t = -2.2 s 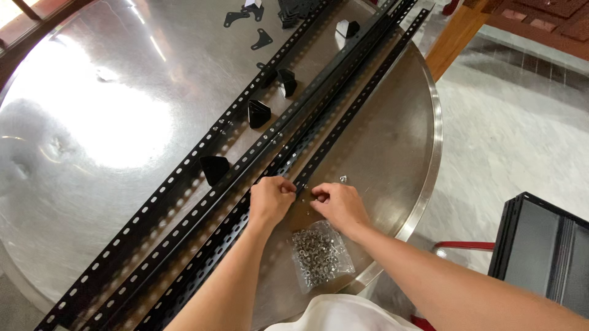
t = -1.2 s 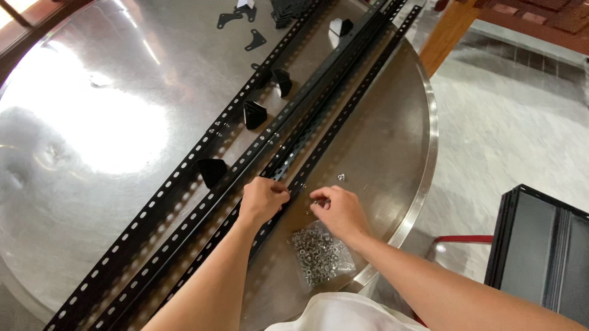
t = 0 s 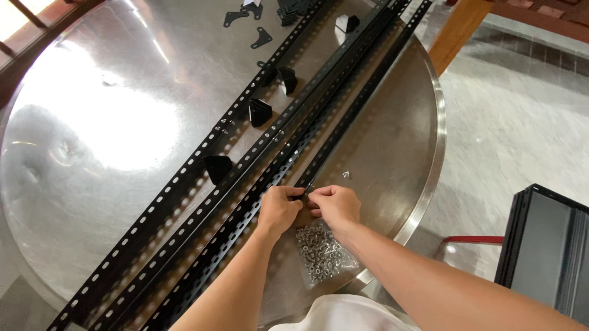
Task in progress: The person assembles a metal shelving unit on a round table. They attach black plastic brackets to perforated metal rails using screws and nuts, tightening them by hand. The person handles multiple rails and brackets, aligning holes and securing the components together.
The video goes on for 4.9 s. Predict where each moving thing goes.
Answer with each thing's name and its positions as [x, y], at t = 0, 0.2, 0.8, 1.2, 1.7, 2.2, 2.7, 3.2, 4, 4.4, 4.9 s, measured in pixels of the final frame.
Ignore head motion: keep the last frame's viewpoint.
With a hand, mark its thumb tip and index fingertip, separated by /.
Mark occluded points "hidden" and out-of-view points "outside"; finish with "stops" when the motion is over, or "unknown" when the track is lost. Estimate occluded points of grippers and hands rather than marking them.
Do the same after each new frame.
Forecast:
right hand: [313, 196]/[314, 197] [310, 196]/[312, 191] [309, 199]/[311, 198] [310, 196]/[311, 193] [311, 200]/[314, 195] [309, 198]/[309, 195] [311, 190]/[301, 206] [317, 198]/[315, 190] [314, 212]/[310, 196] [309, 203]/[314, 198] [310, 191]/[311, 202]

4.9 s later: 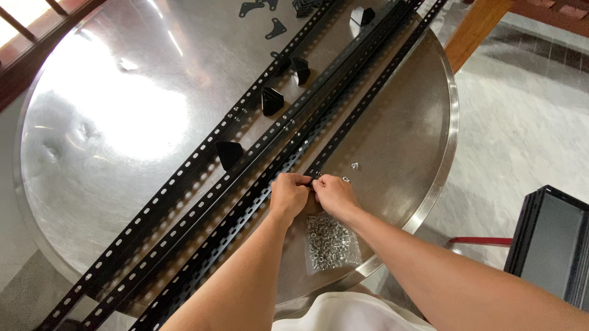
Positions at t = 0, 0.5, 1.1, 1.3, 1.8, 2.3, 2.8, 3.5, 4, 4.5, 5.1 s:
left hand: [304, 187]/[308, 178] [308, 190]/[308, 178] [294, 181]/[289, 169] [302, 198]/[300, 184] [306, 208]/[306, 188] [307, 208]/[306, 193] [312, 205]/[308, 193] [309, 205]/[307, 192] [314, 188]/[308, 168] [315, 190]/[310, 173] [302, 168]/[308, 162]
right hand: [315, 180]/[316, 191] [342, 163]/[346, 157] [339, 149]/[337, 150] [323, 151]/[320, 149] [316, 170]/[315, 166] [311, 170]/[312, 168] [307, 168]/[308, 161] [325, 147]/[329, 137] [331, 190]/[333, 181] [340, 168]/[341, 170] [317, 169]/[322, 178]

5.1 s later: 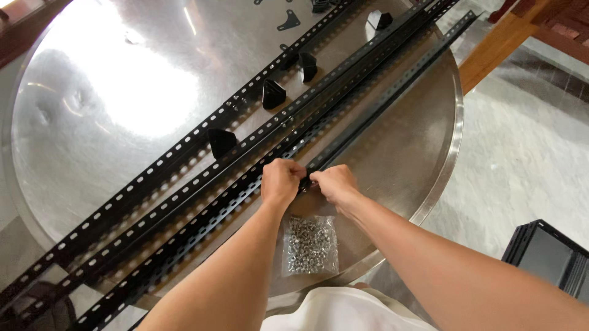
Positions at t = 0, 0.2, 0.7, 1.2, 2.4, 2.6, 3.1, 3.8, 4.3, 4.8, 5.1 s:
black perforated metal rail: [305, 180] [306, 179] [313, 177] [299, 172] [320, 183] [316, 186] [319, 174] [320, 173] [307, 161] [307, 173] [312, 183]
small silver nut: hidden hidden hidden hidden [337, 185] [331, 191] [330, 183] [331, 178] [318, 170] [321, 185] [323, 194]
left hand: [296, 174]/[302, 168] [299, 177]/[295, 168] [315, 197]/[312, 169] [302, 185]/[299, 182] [321, 190]/[327, 190] [316, 197]/[320, 198] [318, 179]/[326, 182] [320, 180]/[327, 181] [311, 164]/[319, 169] [310, 176]/[316, 184] [313, 188]/[319, 195]
right hand: [311, 177]/[315, 186] [311, 181]/[316, 190] [319, 171]/[321, 183] [340, 174]/[335, 167] [341, 187]/[340, 176] [336, 191]/[339, 187] [337, 182]/[339, 173] [338, 178]/[340, 173] [330, 170]/[331, 158] [324, 179]/[332, 184] [326, 202]/[331, 194]

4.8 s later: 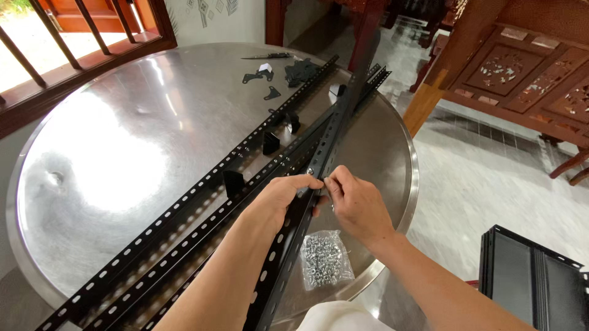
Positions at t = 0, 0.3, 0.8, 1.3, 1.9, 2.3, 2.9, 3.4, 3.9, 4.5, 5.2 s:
black perforated metal rail: [314, 180] [318, 188] [324, 194] [325, 194] [324, 195] [321, 196] [325, 199] [326, 198] [328, 197] [323, 201] [344, 197]
small silver nut: [328, 179] [331, 185] [335, 196] [337, 194] [335, 198] [333, 198] [337, 199] [341, 200] [341, 198] hidden hidden
left hand: [317, 181]/[321, 189] [320, 191]/[324, 198] [327, 197]/[331, 204] [327, 196]/[332, 201] [326, 198]/[330, 205] [325, 198]/[329, 204] [328, 202]/[332, 210] [328, 202]/[332, 208] [330, 200]/[334, 208] [325, 205]/[330, 213] [345, 199]/[349, 208]
right hand: [328, 180]/[334, 185] [333, 196]/[335, 191] [341, 202]/[340, 195] [344, 199]/[342, 192] [338, 203]/[337, 194] [337, 202]/[334, 193] [338, 195]/[344, 208] [348, 193]/[348, 205] [347, 196]/[349, 208] [338, 204]/[341, 205] [359, 204]/[361, 201]

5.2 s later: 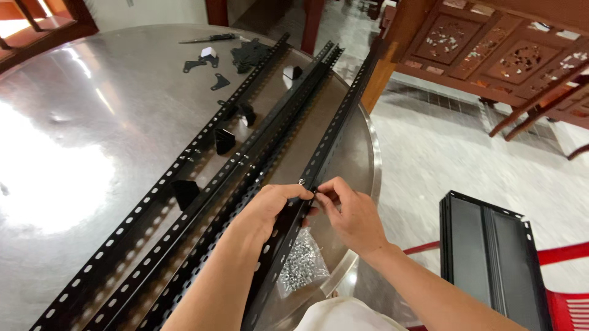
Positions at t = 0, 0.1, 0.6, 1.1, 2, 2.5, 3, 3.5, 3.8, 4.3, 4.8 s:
black perforated metal rail: [305, 189] [308, 188] [314, 177] [321, 168] [323, 158] [318, 161] [315, 169] [295, 177] [282, 179] [273, 194] [269, 198]
small silver bolt: [295, 197] [295, 197] [295, 197] [295, 197] [295, 197] [295, 197] [295, 197] [295, 197] [295, 197] [283, 192] [270, 187]
left hand: [307, 193]/[312, 200] [309, 193]/[314, 199] [316, 179]/[321, 185] [323, 171]/[328, 177] [324, 161]/[327, 167] [319, 163]/[323, 170] [319, 170]/[321, 177] [298, 186]/[292, 178] [283, 189]/[283, 173] [276, 203]/[260, 183] [271, 215]/[252, 196]
right hand: [321, 196]/[323, 192] [323, 194]/[326, 191] [329, 183]/[331, 183] [337, 170]/[340, 178] [338, 158]/[342, 163] [332, 162]/[338, 167] [331, 169]/[337, 178] [340, 166]/[339, 170] [338, 183]/[337, 177] [307, 192]/[306, 190] [278, 185]/[274, 180]

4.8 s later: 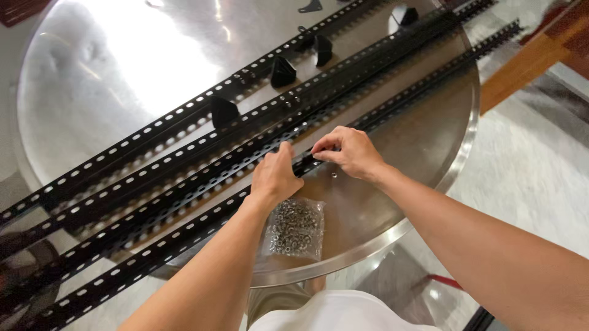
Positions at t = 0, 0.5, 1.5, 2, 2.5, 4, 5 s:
black perforated metal rail: [303, 164] [304, 152] [334, 154] [334, 159] [330, 161] [262, 121] [273, 144]
left hand: [297, 181]/[288, 154] [300, 171]/[300, 139] [326, 153]/[330, 172] [324, 155]/[332, 169] [325, 158]/[329, 171] [255, 115]/[267, 130] [268, 141]/[276, 157]
right hand: [317, 155]/[316, 148] [311, 149]/[318, 139] [365, 157]/[360, 161] [357, 164]/[349, 166] [350, 163]/[346, 163] [277, 134]/[280, 120] [291, 160]/[296, 149]

